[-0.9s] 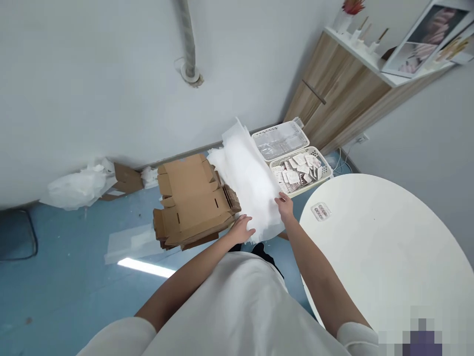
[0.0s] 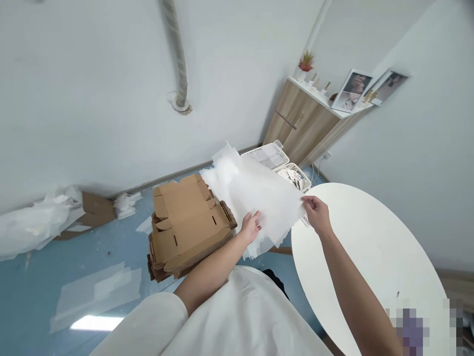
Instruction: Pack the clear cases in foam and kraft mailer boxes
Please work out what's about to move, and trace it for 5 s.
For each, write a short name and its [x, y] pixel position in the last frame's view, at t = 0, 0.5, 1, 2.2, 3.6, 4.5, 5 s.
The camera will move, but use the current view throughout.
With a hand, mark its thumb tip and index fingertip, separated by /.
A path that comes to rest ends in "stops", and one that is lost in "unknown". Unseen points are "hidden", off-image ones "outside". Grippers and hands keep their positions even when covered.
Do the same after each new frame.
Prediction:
small clear plastic case: [309, 217] [309, 217] [309, 217] [309, 217] [356, 283] [357, 293] [357, 293]
white foam sheet: [265, 198] [324, 239] [365, 279] [340, 253] [360, 266] [352, 268] [356, 280]
left hand: [260, 210]/[259, 211] [306, 232]/[305, 224] [332, 271]/[327, 260] [311, 243]/[311, 234] [336, 278]/[340, 272] [322, 297]/[328, 287] [321, 297]/[335, 288]
right hand: [306, 203]/[303, 201] [353, 282]/[346, 270] [363, 327]/[356, 316] [349, 287]/[350, 278] [349, 303]/[354, 290] [336, 300]/[330, 297] [342, 306]/[337, 306]

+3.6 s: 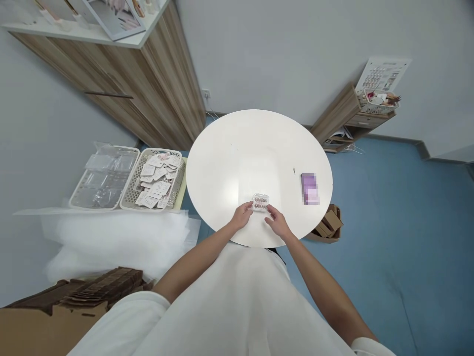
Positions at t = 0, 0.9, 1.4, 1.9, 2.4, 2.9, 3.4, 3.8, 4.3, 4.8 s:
small clear plastic case: [260, 203] [260, 213] [260, 213] [260, 213] [260, 213] hidden hidden hidden hidden hidden
white foam sheet: [259, 184] [257, 190] [260, 199] [259, 203] [260, 199] [259, 199] [256, 212] [257, 207] [258, 207] [259, 204]
left hand: [249, 212]/[252, 202] [251, 235]/[251, 222] [248, 238]/[252, 221] [243, 224]/[245, 223] [241, 217]/[243, 210] [252, 227]/[256, 216] [251, 236]/[251, 226] [252, 224]/[252, 220] [243, 210]/[240, 210] [251, 225]/[256, 209]
right hand: [266, 219]/[266, 205] [263, 222]/[260, 223] [263, 226]/[262, 228] [274, 233]/[274, 226] [277, 220]/[277, 215] [262, 229]/[261, 217] [263, 238]/[264, 230] [262, 222]/[264, 221] [274, 212]/[271, 211] [261, 225]/[260, 213]

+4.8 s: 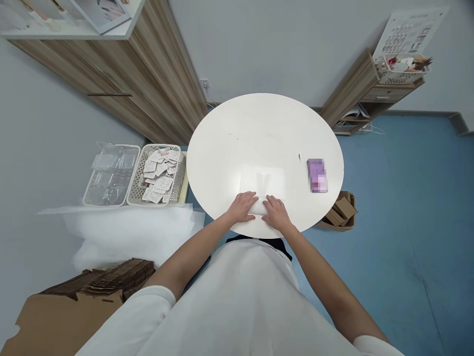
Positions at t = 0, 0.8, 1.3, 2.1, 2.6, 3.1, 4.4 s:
white foam sheet: [261, 194] [257, 197] [258, 196] [250, 193] [248, 193] [242, 201] [245, 198]
left hand: [253, 216]/[258, 200] [249, 204]/[248, 207] [240, 200]/[239, 192] [263, 218]/[264, 199] [249, 219]/[246, 202] [238, 207]/[233, 207] [249, 216]/[251, 203]
right hand: [264, 216]/[263, 204] [270, 205]/[269, 202] [280, 199]/[285, 192] [266, 198]/[266, 196] [263, 207]/[261, 194] [254, 211]/[251, 199] [252, 216]/[249, 199]

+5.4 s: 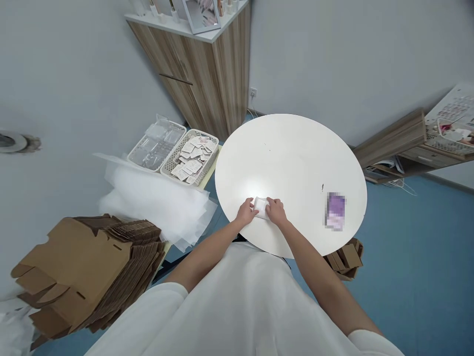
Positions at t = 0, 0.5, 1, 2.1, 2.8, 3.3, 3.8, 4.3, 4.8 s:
white foam sheet: [261, 208] [263, 207] [263, 207] [228, 166] stops
kraft mailer box: [73, 270] [73, 270] [73, 270] [73, 270] [73, 270] [73, 270] [73, 270] [78, 270] [85, 267]
left hand: [258, 211]/[254, 200] [257, 210]/[254, 202] [254, 207]/[248, 208] [221, 176]/[220, 168] [229, 202]/[227, 194] [227, 233]/[224, 222] [129, 268]/[125, 260] [77, 304]/[76, 295] [96, 302]/[87, 289]
right hand: [268, 206]/[267, 199] [275, 217]/[273, 213] [277, 209]/[275, 207] [231, 173]/[237, 167] [249, 198]/[249, 195] [237, 216]/[237, 213] [160, 248]/[158, 242] [127, 243]/[127, 246] [121, 238]/[123, 236]

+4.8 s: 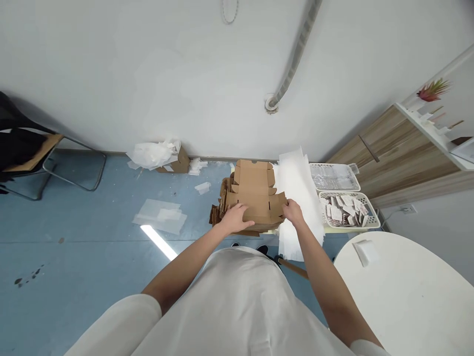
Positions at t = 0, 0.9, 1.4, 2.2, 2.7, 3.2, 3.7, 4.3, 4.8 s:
kraft mailer box: [255, 195] [256, 195] [256, 194] [314, 214] [400, 327] outside [398, 355] [398, 355] [391, 344]
left hand: [254, 223]/[251, 208] [251, 214]/[249, 220] [249, 217]/[251, 219] [281, 215]/[273, 194] [348, 294]/[351, 286] [369, 327]/[373, 320] [368, 311]/[373, 300] [353, 329]/[367, 336] [364, 333]/[391, 330]
right hand: [283, 206]/[282, 206] [258, 228]/[260, 228] [282, 209]/[289, 199] [356, 262]/[362, 248] outside outside outside outside outside

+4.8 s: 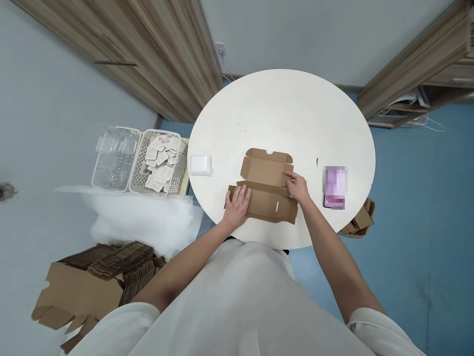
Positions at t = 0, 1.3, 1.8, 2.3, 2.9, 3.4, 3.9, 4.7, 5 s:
kraft mailer box: [265, 187] [254, 191] [254, 194] [254, 193] [252, 192] stops
left hand: [248, 214]/[250, 191] [226, 208]/[227, 198] [224, 207]/[226, 199] [225, 210]/[225, 199] [231, 214]/[230, 200] [228, 206]/[230, 204] [230, 213]/[227, 195] [235, 221]/[237, 195] [236, 223]/[236, 193]
right hand: [289, 182]/[284, 173] [260, 218]/[260, 194] [259, 219]/[260, 193] [259, 220]/[259, 194] [256, 217]/[256, 194] [249, 226]/[251, 197] unknown

